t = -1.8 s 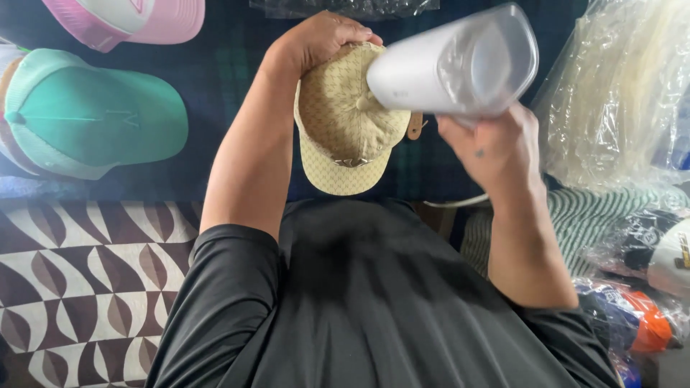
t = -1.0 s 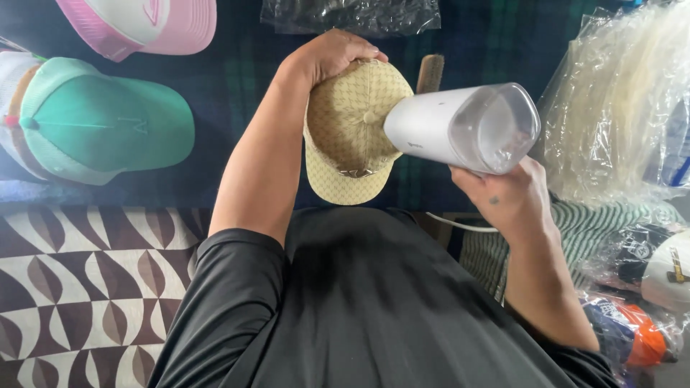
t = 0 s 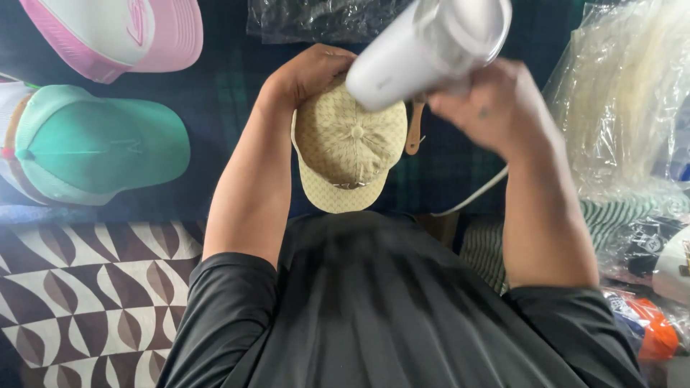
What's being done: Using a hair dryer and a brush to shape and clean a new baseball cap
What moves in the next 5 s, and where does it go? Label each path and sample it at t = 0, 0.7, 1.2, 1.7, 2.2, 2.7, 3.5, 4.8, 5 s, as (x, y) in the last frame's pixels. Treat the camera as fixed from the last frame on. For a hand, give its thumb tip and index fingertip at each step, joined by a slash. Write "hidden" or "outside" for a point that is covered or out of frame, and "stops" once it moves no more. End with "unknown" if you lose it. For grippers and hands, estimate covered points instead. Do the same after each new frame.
white handheld hair dryer / steamer: (423, 52) (450, 116) (462, 146) (469, 157) (449, 138) (440, 38) (510, 164) (383, 59) (412, 86)
pale yellow patterned baseball cap: (347, 140) (348, 138) (351, 137) (352, 136) (344, 139) (351, 138) (358, 145) (343, 156) (345, 167)
left hand: (357, 65)/(371, 72) (359, 62)/(373, 72) (360, 61)/(376, 72) (363, 60)/(377, 71) (362, 57)/(375, 71) (361, 42)/(373, 60) (332, 86)/(335, 61) (309, 107)/(313, 72) (342, 94)/(343, 71)
right hand: (434, 99)/(432, 80) (446, 144)/(446, 146) (450, 174)/(448, 169) (453, 187)/(451, 187) (453, 185)/(477, 153) (455, 68)/(461, 62) (488, 205)/(486, 189) (365, 144)/(409, 97) (363, 145)/(393, 110)

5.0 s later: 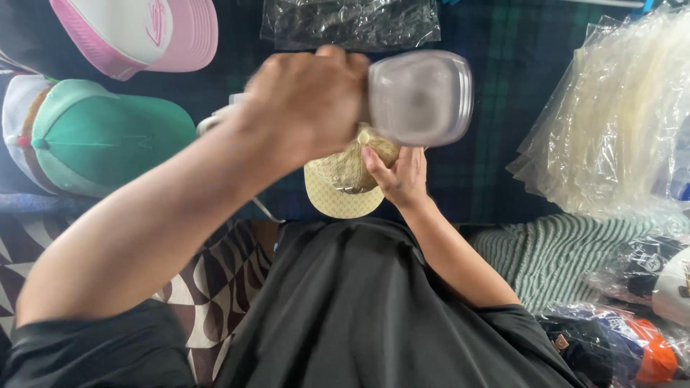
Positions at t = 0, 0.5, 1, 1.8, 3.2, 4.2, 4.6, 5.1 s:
white handheld hair dryer / steamer: (415, 97) (342, 59) (339, 99) (250, 153) (249, 153) (346, 168) (341, 193) (281, 203)
pale yellow patterned baseball cap: (347, 172) (351, 149) (343, 172) (340, 142) (346, 138) (333, 109) (340, 122) (344, 143)
left hand: (348, 101)/(350, 80) (287, 113)/(284, 89) (315, 139)/(287, 117) (261, 185)/(259, 186) (256, 184)/(251, 186) (319, 191)/(286, 175) (294, 203)/(285, 199) (286, 221)/(277, 197)
right hand: (367, 152)/(397, 120) (371, 150)/(411, 102) (383, 118)/(387, 83) (378, 111)/(379, 81) (399, 97)/(388, 85) (382, 115)/(378, 92) stops

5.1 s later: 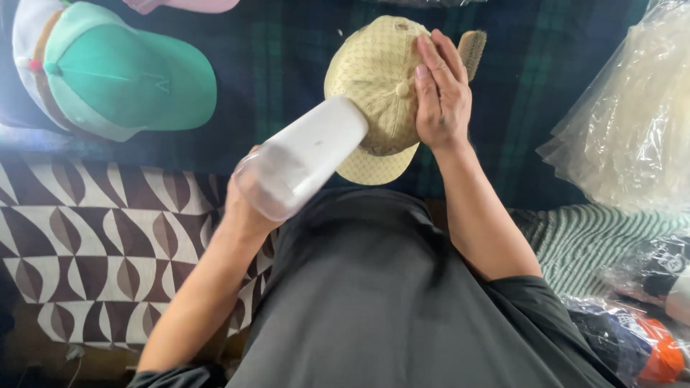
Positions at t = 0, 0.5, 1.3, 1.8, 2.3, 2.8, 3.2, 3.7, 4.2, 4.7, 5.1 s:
white handheld hair dryer / steamer: (304, 156) (275, 115) (378, 44) outside (452, 146) (510, 164) (450, 164) (380, 148) (383, 148) (355, 136) (471, 166)
pale yellow patterned baseball cap: (377, 97) (375, 99) (376, 132) (378, 99) (377, 97) (377, 97) (377, 101) (383, 78) (382, 81) (387, 74) (383, 101)
left hand: (307, 175)/(300, 149) (298, 146)/(294, 142) (325, 95)/(309, 79) (309, 21)/(301, 16) (404, 180)/(386, 156) (322, 128)/(289, 103) (332, 135)/(339, 140) stops
right hand: (424, 68)/(424, 39) (424, 68)/(422, 41) (426, 74)/(423, 42) (436, 61)/(434, 34) (423, 185)/(417, 134) (505, 186)/(515, 179) (470, 205)/(480, 159) (399, 186)/(422, 148) (409, 184)/(426, 140) (384, 168)/(411, 138) (488, 208)/(489, 180)

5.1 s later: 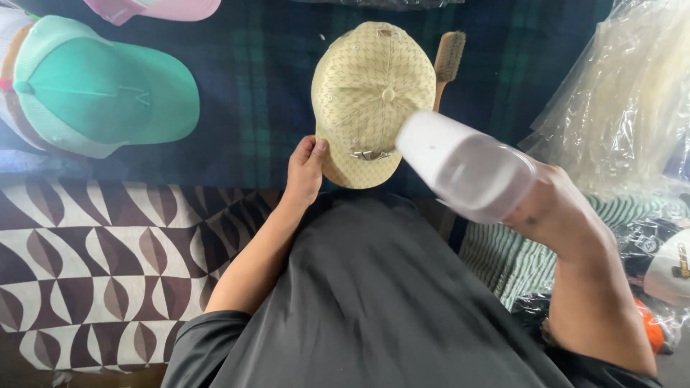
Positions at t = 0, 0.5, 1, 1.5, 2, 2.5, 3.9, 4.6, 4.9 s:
white handheld hair dryer / steamer: (464, 164) (462, 141) (485, 147) (527, 120) (489, 107) (497, 110) stops
pale yellow patterned baseball cap: (371, 102) (376, 111) (372, 108) (372, 106) (372, 106) (374, 109) (386, 35) (314, 138) (349, 142)
wooden bristle brush: (446, 67) (446, 67) (446, 67) (446, 67) (446, 67) (446, 67) (446, 67) (436, 79) (435, 78)
white curved cardboard cap insert: hidden hidden hidden hidden hidden hidden hidden (302, 162) (336, 164)
left hand: (322, 141)/(328, 147) (388, 55)/(396, 37) (384, 31)/(397, 26) (324, 25)/(335, 18) (303, 118)/(304, 101) (322, 81)/(334, 54) (327, 75)/(325, 56) (270, 192)/(266, 163) (308, 186)/(297, 165)
right hand: (482, 203)/(481, 176) (459, 173)/(469, 148) (476, 173)/(462, 157) (499, 142)/(504, 152) (473, 139)/(495, 130) (442, 86)/(423, 63) (427, 86)/(440, 65) (416, 108)/(435, 98) (435, 97)/(450, 96)

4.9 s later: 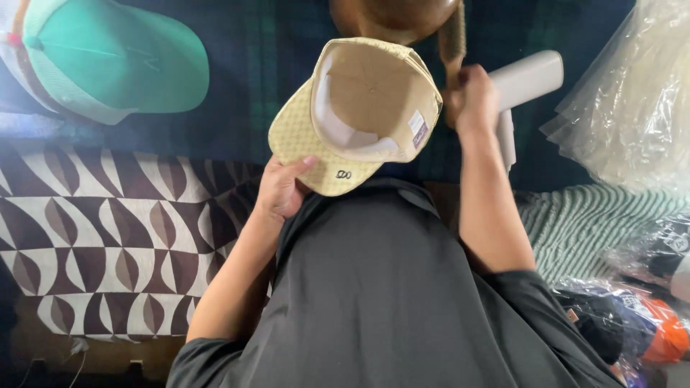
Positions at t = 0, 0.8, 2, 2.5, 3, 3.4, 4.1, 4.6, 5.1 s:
pale yellow patterned baseball cap: (358, 114) (377, 118) (362, 118) (307, 118) (249, 108) (264, 113) (293, 117) (364, 116) (399, 111)
wooden bristle brush: (453, 52) (391, 86) (377, 85) (500, 62) (451, 45) (451, 70) (435, 60) (403, 145) (433, 113)
white curved cardboard cap insert: (343, 136) (366, 125) (345, 123) (411, 123) (385, 86) (386, 51) (361, 38) (366, 43) (366, 43)
left hand: (313, 157)/(303, 136) (346, 157)/(339, 138) (316, 149)/(309, 131) (260, 151)/(250, 136) (212, 153)/(198, 127) (224, 154)/(212, 128) (249, 157)/(241, 133) (314, 152)/(308, 139) (352, 146)/(345, 133)
right hand: (451, 69)/(468, 70) (380, 122)/(390, 103) (365, 109)/(367, 99) (456, 95)/(482, 84) (432, 83)/(443, 88) (426, 72)/(425, 75) (411, 62)/(411, 64) (420, 177)/(414, 147) (439, 148)/(442, 134)

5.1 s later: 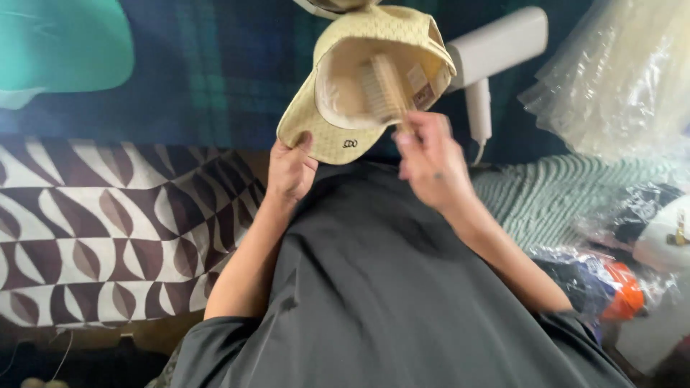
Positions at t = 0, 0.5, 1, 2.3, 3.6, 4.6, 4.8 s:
pale yellow patterned baseball cap: (364, 86) (347, 82) (350, 78) (345, 140) (360, 104) (333, 87) (334, 87)
wooden bristle brush: (392, 99) (387, 112) (333, 115) (345, 104) (310, 122) (350, 144) (334, 124)
left hand: (312, 129)/(303, 114) (289, 122)/(285, 111) (282, 118)/(277, 102) (292, 164)/(296, 126) (280, 105)/(295, 94) (261, 138)/(250, 114) (257, 140)/(251, 118)
right hand: (405, 133)/(409, 116) (399, 144)/(402, 129) (353, 150)/(351, 135) (372, 135)/(364, 112) (352, 145)/(336, 129) (371, 184)/(374, 154) (354, 166)/(358, 144)

